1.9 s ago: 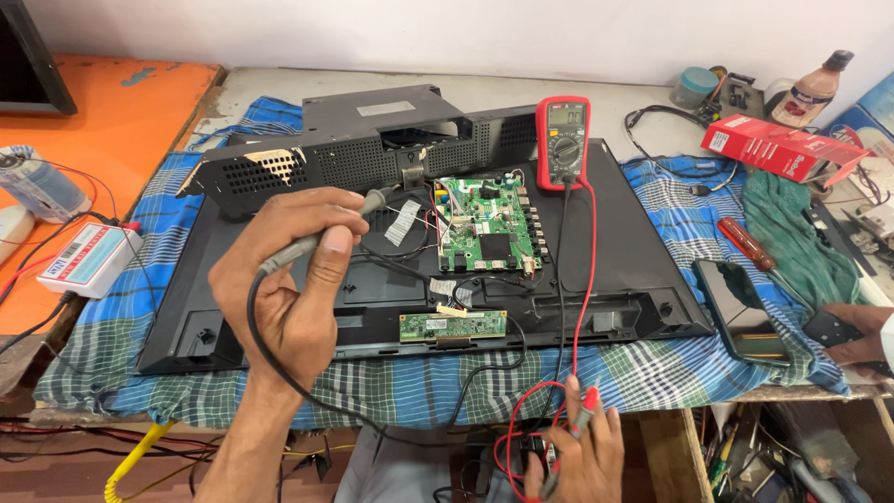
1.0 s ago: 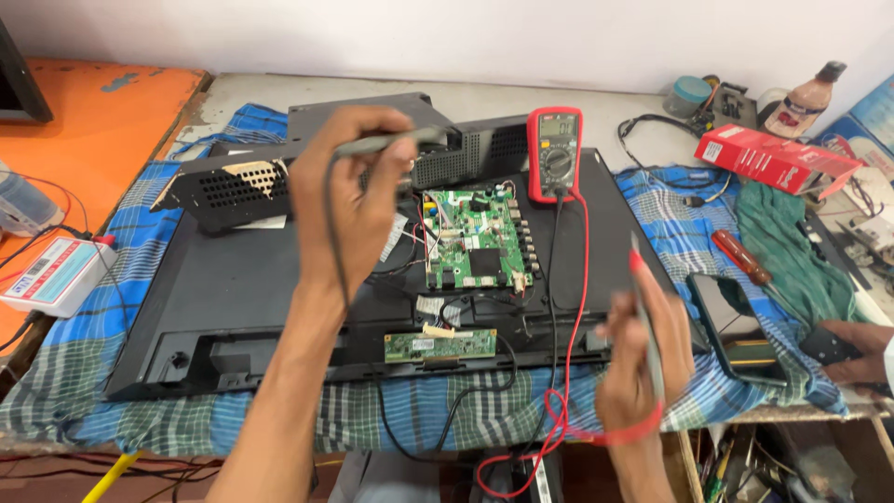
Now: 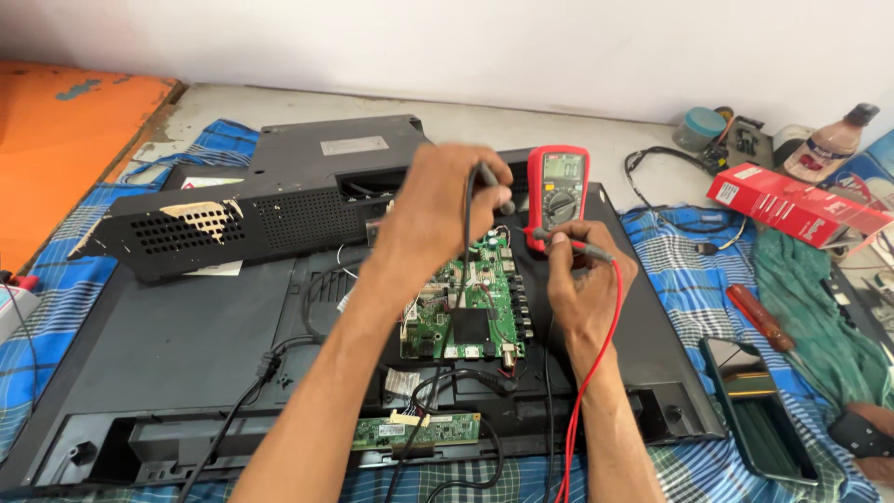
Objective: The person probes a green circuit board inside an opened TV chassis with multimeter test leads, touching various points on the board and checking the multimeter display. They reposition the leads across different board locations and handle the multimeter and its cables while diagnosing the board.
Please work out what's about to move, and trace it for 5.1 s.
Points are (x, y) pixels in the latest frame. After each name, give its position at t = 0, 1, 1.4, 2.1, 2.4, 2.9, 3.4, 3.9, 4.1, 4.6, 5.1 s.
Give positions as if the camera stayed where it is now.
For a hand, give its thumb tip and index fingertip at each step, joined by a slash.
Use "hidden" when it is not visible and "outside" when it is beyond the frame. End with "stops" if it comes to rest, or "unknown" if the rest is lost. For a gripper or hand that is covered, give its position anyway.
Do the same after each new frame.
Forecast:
grey test probe with black lead: (493, 186) (489, 213) (492, 214) (493, 216) (493, 216) (493, 218) (493, 217) (492, 216) (493, 217) (490, 235) (489, 242)
red-tipped test probe with red lead: (573, 245) (567, 242) (566, 245) (562, 245) (564, 245) (561, 245) (558, 244) (554, 233) (555, 228) (586, 242) (576, 253)
left hand: (502, 194)/(502, 182) (497, 211)/(492, 206) (503, 213)/(497, 212) (504, 213)/(498, 215) (507, 215)/(500, 216) (506, 215)/(498, 221) (506, 215)/(498, 222) (505, 215)/(499, 217) (503, 218)/(499, 218) (499, 233)/(495, 231) (501, 238)/(495, 240)
right hand: (560, 232)/(558, 231) (553, 230)/(556, 237) (552, 234)/(553, 236) (550, 241)/(553, 237) (551, 242)/(554, 237) (547, 243)/(552, 237) (545, 241)/(548, 236) (541, 231)/(542, 225) (544, 223)/(548, 220) (574, 234)/(591, 214) (560, 248)/(568, 233)

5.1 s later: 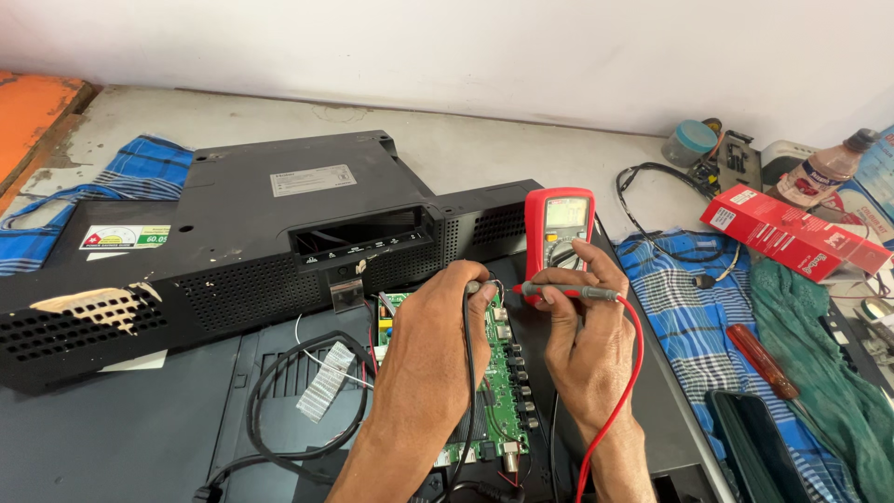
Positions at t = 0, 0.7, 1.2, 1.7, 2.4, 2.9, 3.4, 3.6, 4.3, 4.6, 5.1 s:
grey test probe with black lead: (475, 288) (478, 285) (480, 284) (484, 281) (485, 279) (487, 275) (475, 249) (458, 238) hidden hidden hidden
red-tipped test probe with red lead: (570, 291) (558, 286) (554, 284) (555, 280) (557, 277) (558, 275) (776, 402) (722, 452) (553, 468) (545, 446) (538, 431)
left hand: (489, 285)/(481, 283) (491, 281)/(483, 281) (493, 284)/(484, 282) (495, 281)/(488, 275) (498, 280)/(491, 276) (495, 285)/(490, 271) (489, 250)/(483, 251) (481, 235)/(476, 246) (469, 465)/(477, 439) (465, 448)/(479, 420) (468, 442)/(479, 405)
right hand: (552, 286)/(560, 267) (541, 285)/(557, 253) (539, 284)/(564, 244) (540, 280)/(564, 239) (542, 278)/(562, 238) (548, 272)/(567, 231) (748, 380)/(759, 358) (702, 427)/(690, 405) (537, 424)/(540, 408) (525, 419)/(525, 396) (526, 427)/(512, 402)

